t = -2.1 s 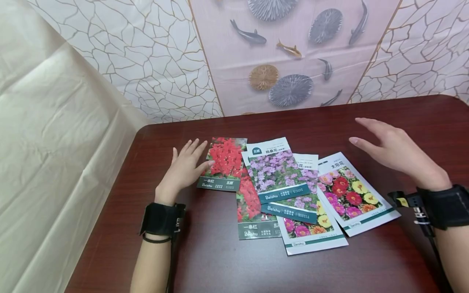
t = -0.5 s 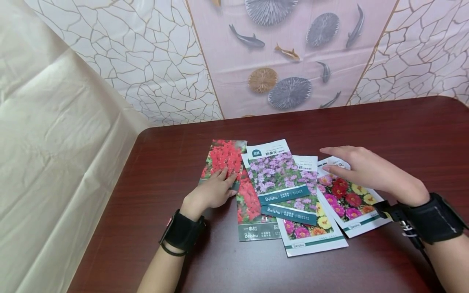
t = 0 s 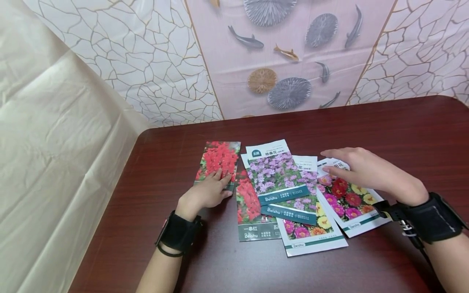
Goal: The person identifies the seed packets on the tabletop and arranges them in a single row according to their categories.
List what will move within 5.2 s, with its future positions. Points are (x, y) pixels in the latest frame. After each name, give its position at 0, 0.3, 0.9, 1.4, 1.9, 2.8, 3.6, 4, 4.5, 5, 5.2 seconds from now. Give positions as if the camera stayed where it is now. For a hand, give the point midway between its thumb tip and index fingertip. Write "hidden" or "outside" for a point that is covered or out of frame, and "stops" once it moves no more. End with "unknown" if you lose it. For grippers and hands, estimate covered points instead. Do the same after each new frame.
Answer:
red salvia seed packet: (216, 165) (213, 166) (195, 166) (183, 168) (172, 171) (155, 173) (152, 173) stops
right hand: (327, 163) (329, 163) (342, 155) (345, 154) (349, 154) unknown

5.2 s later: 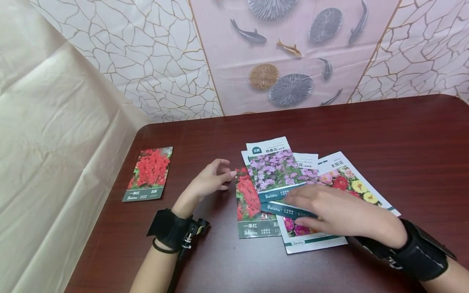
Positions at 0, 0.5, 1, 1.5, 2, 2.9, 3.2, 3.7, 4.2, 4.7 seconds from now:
red salvia seed packet: (253, 203) (253, 203) (253, 202) (253, 200) (253, 200) (245, 194) (236, 190) (217, 184) (205, 179) (200, 177)
left hand: (238, 168) (237, 168) (239, 172) (242, 181) (242, 183) (231, 174) (222, 170) (204, 165) (191, 162) (186, 161)
right hand: (293, 212) (277, 248) (282, 253) (283, 254) (283, 255) (279, 250) (282, 244) (294, 222) (312, 200) (325, 185)

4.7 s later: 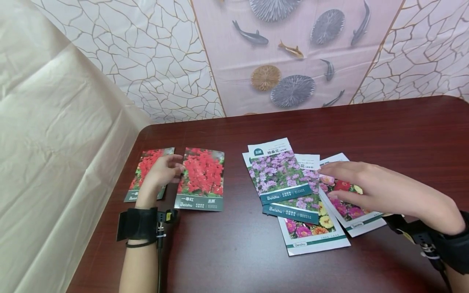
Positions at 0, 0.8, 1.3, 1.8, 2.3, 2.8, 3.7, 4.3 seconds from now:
red salvia seed packet: (202, 178) (195, 177) (196, 178) (196, 178) (196, 178) (197, 177) (191, 169) (190, 168)
left hand: (188, 162) (185, 163) (187, 164) (199, 165) (216, 177) (219, 183) (216, 175) (215, 174)
right hand: (327, 186) (342, 172) (345, 170) (344, 171) (332, 178) (320, 192) (322, 189) (333, 179)

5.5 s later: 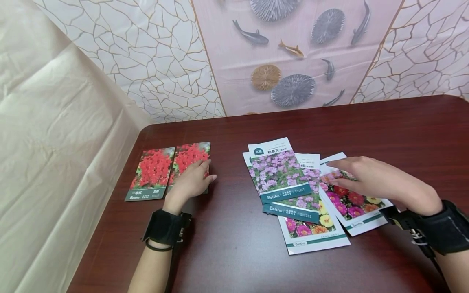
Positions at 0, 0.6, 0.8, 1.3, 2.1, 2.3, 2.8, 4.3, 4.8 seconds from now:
purple cosmos seed packet: (277, 168) (277, 168) (277, 168) (278, 169) (280, 171) (282, 171) (281, 160) (261, 149) (246, 144)
left hand: (219, 167) (249, 169) (254, 171) (256, 174) (259, 175) (261, 177) (260, 173) (244, 167) (233, 160)
right hand: (333, 175) (324, 172) (322, 171) (316, 174) (313, 177) (314, 177) (315, 170) (303, 181) (292, 197)

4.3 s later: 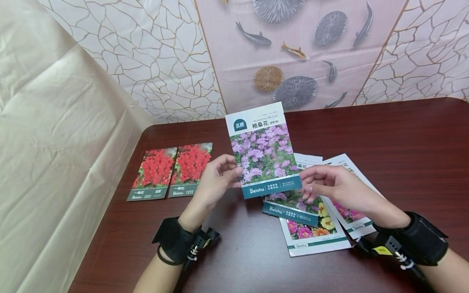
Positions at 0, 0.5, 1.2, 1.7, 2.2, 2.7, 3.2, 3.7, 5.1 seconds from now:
purple cosmos seed packet: (263, 150) (248, 145) (232, 143) (226, 144) (223, 149) (230, 160) (234, 164) (235, 166) hidden
purple cosmos seed packet: (295, 198) (295, 198) (295, 185) (298, 185) (306, 181) (313, 178) stops
purple cosmos seed packet: (251, 161) (251, 161) (251, 161) (269, 171) (276, 169) (281, 166) stops
multicolour moss rose seed packet: (312, 230) (312, 230) (312, 230) (304, 228) (313, 231) (320, 228) stops
multicolour moss rose seed packet: (350, 179) (350, 179) (350, 179) (355, 193) (363, 191) (371, 189) (374, 187) stops
left hand: (246, 168) (234, 161) (220, 155) (213, 154) (210, 156) (216, 163) (220, 164) (220, 165) unknown
right hand: (305, 182) (294, 198) (287, 218) (290, 217) (297, 212) (302, 208) stops

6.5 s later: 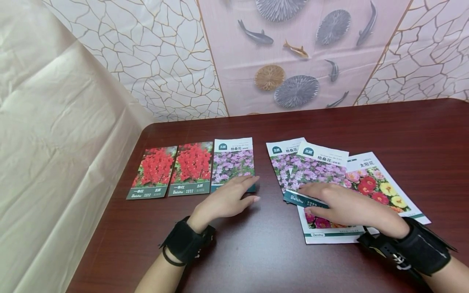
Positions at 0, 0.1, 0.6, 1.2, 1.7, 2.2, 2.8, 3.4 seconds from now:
purple cosmos seed packet: (317, 176) (317, 176) (317, 176) (318, 176) (319, 176) (325, 175) (326, 174) (330, 172)
multicolour moss rose seed packet: (323, 226) (323, 226) (323, 226) (323, 226) (323, 226) (327, 230) (326, 232) (331, 233)
left hand: (264, 186) (265, 184) (275, 188) (295, 198) (293, 201) (291, 202) (292, 206) unknown
right hand: (305, 203) (305, 203) (306, 204) (304, 206) (304, 211) (309, 210) (305, 214) (309, 219)

